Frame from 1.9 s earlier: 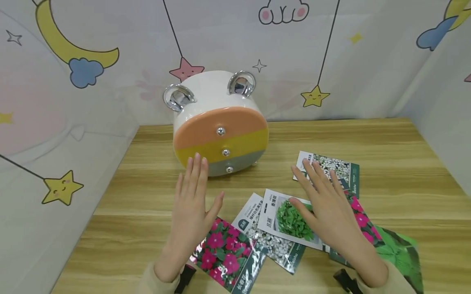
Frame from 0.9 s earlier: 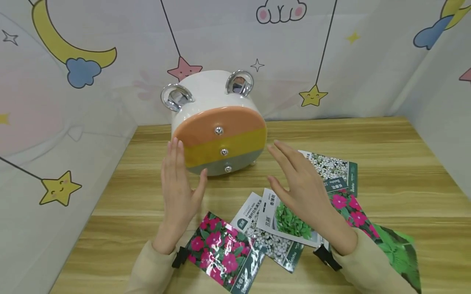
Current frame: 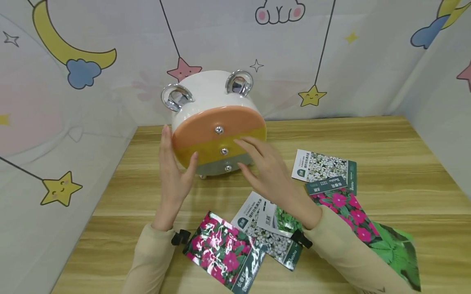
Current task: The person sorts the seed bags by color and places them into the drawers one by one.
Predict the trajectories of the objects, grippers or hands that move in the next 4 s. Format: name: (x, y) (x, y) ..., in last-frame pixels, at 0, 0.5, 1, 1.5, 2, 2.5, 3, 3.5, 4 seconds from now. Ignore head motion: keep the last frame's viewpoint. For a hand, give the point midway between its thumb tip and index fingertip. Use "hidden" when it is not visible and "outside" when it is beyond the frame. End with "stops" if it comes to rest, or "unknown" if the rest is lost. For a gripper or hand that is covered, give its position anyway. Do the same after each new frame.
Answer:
orange drawer with silver knob: (219, 127) (219, 127) (219, 127) (217, 127) (217, 127) (219, 129) (221, 133) (222, 138) (224, 142)
right hand: (233, 152) (222, 139) (214, 132) (212, 132) (213, 130) (216, 133) (218, 137) (220, 144) (222, 153)

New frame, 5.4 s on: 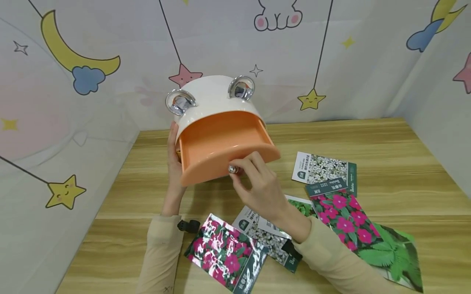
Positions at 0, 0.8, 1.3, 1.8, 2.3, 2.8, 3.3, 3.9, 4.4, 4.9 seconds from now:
pink flower seed bag: (226, 256) (226, 256) (226, 256) (226, 256) (226, 256) (225, 255) (226, 254) (228, 253) (228, 253) (230, 246)
left hand: (184, 141) (181, 155) (181, 178) (192, 218) (212, 248) (215, 257) (213, 257) (214, 256) (214, 257) (216, 250)
right hand: (227, 169) (235, 180) (236, 198) (235, 234) (230, 257) (228, 270) (228, 271) (230, 275) (232, 275) (236, 266)

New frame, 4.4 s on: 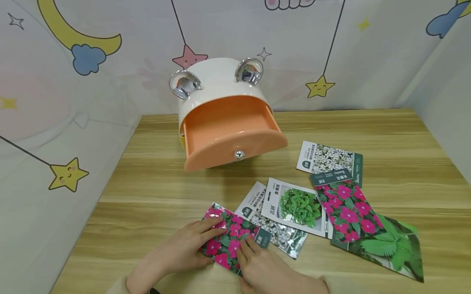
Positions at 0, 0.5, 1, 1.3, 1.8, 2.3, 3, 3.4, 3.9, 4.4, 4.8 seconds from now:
pink flower seed bag: (231, 240) (233, 234) (239, 226) (242, 226) (248, 220) (251, 215) (253, 206) (249, 194) (242, 171) (237, 159) (234, 147)
left hand: (217, 243) (218, 237) (219, 223) (222, 223) (225, 221) (221, 219) (213, 218) (208, 210) (208, 198) (202, 183) (202, 168)
right hand: (235, 261) (239, 253) (252, 239) (261, 233) (278, 219) (283, 215) (298, 209) (299, 197) (292, 176) (283, 154) (280, 143)

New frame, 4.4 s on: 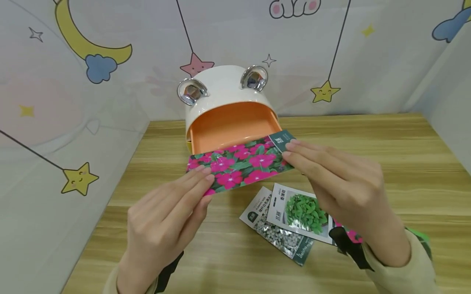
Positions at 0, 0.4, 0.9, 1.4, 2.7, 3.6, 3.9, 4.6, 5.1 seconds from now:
pink flower seed bag: (242, 163) (240, 152) (236, 137) (234, 131) stops
left hand: (209, 187) (209, 172) (206, 154) (202, 146) (204, 144) (204, 148) (206, 154) (219, 169) (245, 181)
right hand: (288, 159) (284, 148) (277, 136) (271, 130) (265, 127) (271, 129) (277, 132) (290, 156) (302, 179)

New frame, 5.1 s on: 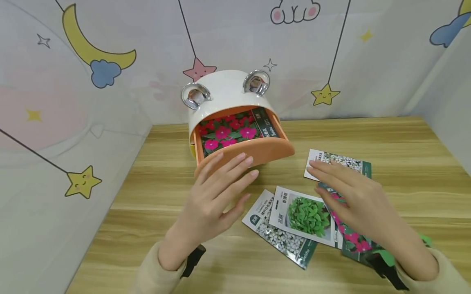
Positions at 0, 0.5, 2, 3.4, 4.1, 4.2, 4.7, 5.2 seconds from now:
pink flower seed bag: (346, 226) (346, 226) (346, 226) (350, 212) (352, 213) (352, 212) (351, 211) (353, 208)
left hand: (249, 182) (282, 195) (329, 207) (338, 211) (337, 212) (336, 212) (336, 211) (341, 209)
right hand: (305, 181) (322, 202) (340, 221) (338, 226) (346, 229) (346, 229) (347, 230) (352, 231)

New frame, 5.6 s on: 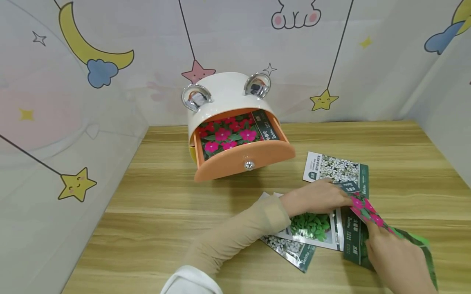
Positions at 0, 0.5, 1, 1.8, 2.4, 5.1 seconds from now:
pink flower seed bag: (364, 208) (366, 204) (368, 204) (363, 201) (363, 198) (314, 178)
left hand: (339, 206) (341, 194) (344, 194) (331, 193) (327, 189) (274, 184)
right hand: (362, 234) (376, 222) (385, 220) (385, 216) (390, 212) (372, 202)

